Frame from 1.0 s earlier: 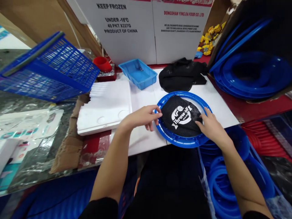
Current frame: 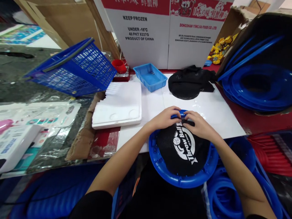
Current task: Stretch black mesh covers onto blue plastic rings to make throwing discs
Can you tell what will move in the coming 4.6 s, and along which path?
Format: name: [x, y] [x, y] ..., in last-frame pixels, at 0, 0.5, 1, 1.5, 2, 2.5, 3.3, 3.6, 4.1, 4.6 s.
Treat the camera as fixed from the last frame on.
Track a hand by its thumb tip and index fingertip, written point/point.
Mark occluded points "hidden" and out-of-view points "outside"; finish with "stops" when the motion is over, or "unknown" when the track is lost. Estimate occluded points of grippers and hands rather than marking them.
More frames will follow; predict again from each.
black Throw Ball mesh cover: [183, 147] [182, 144] [181, 144] [181, 144] [181, 143] [181, 142] [184, 142] stops
left hand: [180, 120]/[180, 120] [178, 114]/[178, 115] [176, 113]/[177, 115] [176, 113]/[177, 115] [176, 113]/[177, 115] [176, 112]/[177, 115] [176, 123]/[173, 122] [172, 118]/[171, 118] [172, 114]/[170, 116] [172, 115]/[170, 116]
right hand: [184, 123]/[184, 122] [185, 113]/[185, 116] [185, 113]/[183, 115] [184, 112]/[183, 114] [183, 112]/[183, 115] [179, 113]/[179, 115] [184, 120]/[181, 118] [187, 114]/[187, 114] stops

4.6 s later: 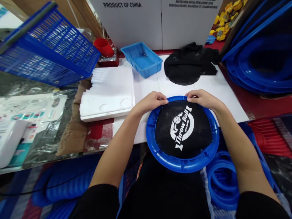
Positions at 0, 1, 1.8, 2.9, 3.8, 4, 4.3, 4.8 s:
blue plastic ring with pegs: [182, 134] [184, 132] [181, 132] [181, 132] [181, 133] [182, 132] [188, 112] [187, 120]
black Throw Ball mesh cover: [183, 129] [183, 127] [182, 127] [182, 127] [181, 127] [182, 126] [188, 109] [186, 115]
left hand: [169, 102]/[167, 104] [171, 99]/[170, 102] [176, 100]/[176, 101] [174, 98]/[175, 100] [176, 101]/[176, 102] [175, 99]/[173, 101] [168, 97]/[163, 103] [171, 96]/[171, 97]
right hand: [187, 100]/[188, 102] [190, 100]/[190, 102] [182, 99]/[179, 101] [182, 98]/[181, 100] [182, 98]/[182, 99] [187, 100]/[187, 101] [202, 114]/[205, 111] [200, 126]/[205, 119]

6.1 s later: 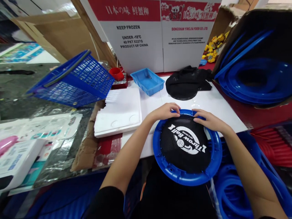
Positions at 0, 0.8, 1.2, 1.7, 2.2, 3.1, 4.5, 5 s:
black Throw Ball mesh cover: [185, 142] [183, 140] [182, 141] [182, 141] [182, 140] [182, 141] [185, 148] [187, 149]
left hand: [180, 117]/[179, 117] [178, 112]/[176, 113] [175, 112]/[174, 115] [179, 113]/[180, 113] [181, 111]/[182, 113] [180, 112]/[182, 108] [183, 128]/[178, 124] [178, 118]/[178, 119]
right hand: [194, 121]/[192, 120] [193, 112]/[193, 115] [192, 114]/[192, 116] [186, 114]/[185, 115] [186, 112]/[186, 114] [187, 112]/[186, 114] [194, 134]/[199, 131] [202, 127]/[205, 128]

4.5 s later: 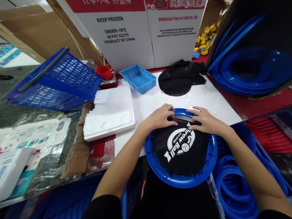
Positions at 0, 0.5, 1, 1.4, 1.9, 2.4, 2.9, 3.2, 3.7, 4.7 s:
left hand: [178, 124]/[173, 121] [172, 114]/[173, 116] [172, 114]/[173, 115] [173, 115]/[173, 115] [173, 116]/[173, 115] [180, 119]/[178, 117] [179, 119]/[179, 119] [177, 115]/[176, 114] [178, 115]/[176, 112] [182, 123]/[182, 122]
right hand: [190, 129]/[194, 126] [197, 122]/[200, 123] [199, 118]/[199, 120] [200, 118]/[200, 121] [201, 118]/[200, 121] [199, 117]/[196, 120] [192, 121]/[192, 121] [192, 117]/[192, 118] [194, 115]/[192, 119] [195, 116]/[190, 117]

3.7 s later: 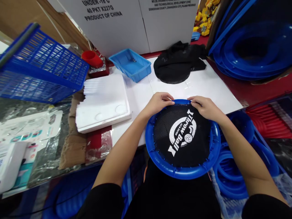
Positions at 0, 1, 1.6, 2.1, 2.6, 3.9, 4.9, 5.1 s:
blue plastic ring with pegs: [183, 139] [182, 138] [183, 141] [183, 142] [182, 142] [185, 119] [183, 138] [182, 137]
black Throw Ball mesh cover: [182, 135] [182, 135] [182, 137] [182, 137] [181, 137] [186, 116] [183, 134] [183, 132]
left hand: [175, 103]/[174, 101] [180, 112]/[180, 110] [178, 108]/[179, 108] [178, 104]/[178, 106] [176, 105]/[180, 104] [176, 105]/[173, 103] [179, 102]/[179, 105] [180, 101]/[180, 104]
right hand: [192, 103]/[191, 107] [194, 104]/[188, 105] [186, 108]/[186, 109] [185, 104]/[186, 106] [186, 105]/[185, 107] [201, 121]/[203, 103] [192, 103]/[191, 105] [191, 103]/[190, 105]

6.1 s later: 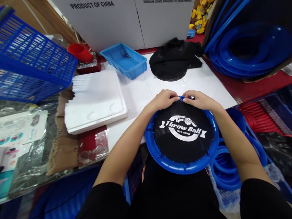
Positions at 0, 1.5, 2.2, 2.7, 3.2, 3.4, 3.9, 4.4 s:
blue plastic ring with pegs: [182, 135] [183, 137] [187, 124] [180, 129] [176, 119] [172, 115] stops
black Throw Ball mesh cover: [182, 131] [184, 133] [187, 120] [180, 124] [177, 116] [174, 112] stops
smooth blue plastic ring: [229, 20] [229, 20] [229, 20] [229, 20] [229, 20] [229, 20] [229, 20] [233, 31]
left hand: [179, 98]/[179, 101] [180, 100]/[179, 103] [170, 102]/[166, 99] [176, 103]/[177, 97] [168, 95]/[166, 91] [180, 106]/[179, 91] [189, 117]/[190, 109] [180, 144]/[174, 135]
right hand: [183, 100]/[184, 103] [186, 107]/[177, 104] [202, 111]/[199, 104] [195, 116]/[189, 107] [209, 93]/[206, 90] [212, 93]/[209, 90] [221, 65]/[222, 60] [222, 36]/[223, 35]

